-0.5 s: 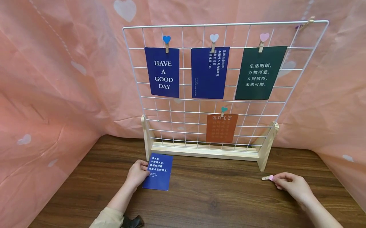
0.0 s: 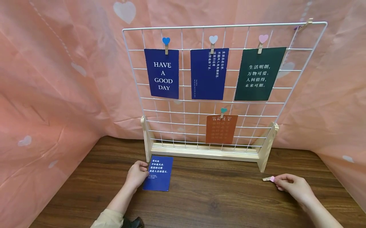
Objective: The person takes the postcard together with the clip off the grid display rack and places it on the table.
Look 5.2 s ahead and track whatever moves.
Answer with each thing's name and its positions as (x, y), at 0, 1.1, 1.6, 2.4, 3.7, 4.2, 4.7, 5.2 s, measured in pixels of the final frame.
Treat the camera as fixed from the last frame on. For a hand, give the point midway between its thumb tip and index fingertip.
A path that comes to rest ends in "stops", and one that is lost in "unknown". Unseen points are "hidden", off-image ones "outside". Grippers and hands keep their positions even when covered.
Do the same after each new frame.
left hand: (151, 169) (167, 164) (177, 155) (191, 137) (204, 129) (207, 131) (211, 131) (211, 131)
right hand: (277, 180) (281, 181) (279, 174) (252, 136) (229, 108) (225, 108) stops

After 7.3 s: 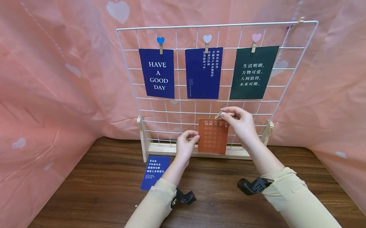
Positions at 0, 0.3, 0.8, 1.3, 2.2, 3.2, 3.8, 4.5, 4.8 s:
orange postcard: (213, 136) (211, 139) (205, 144) (198, 150) (190, 160) (182, 166) (180, 169) (180, 172) (180, 173)
teal heart wooden clip: (220, 115) (218, 120) (220, 128) (223, 135) (234, 144) (244, 156) (252, 164) (259, 176) (261, 179)
left hand: (202, 135) (200, 137) (194, 142) (187, 147) (181, 156) (174, 161) (172, 164) (171, 167) (171, 167)
right hand: (225, 111) (224, 118) (227, 126) (230, 134) (241, 144) (251, 156) (258, 165) (265, 176) (265, 178)

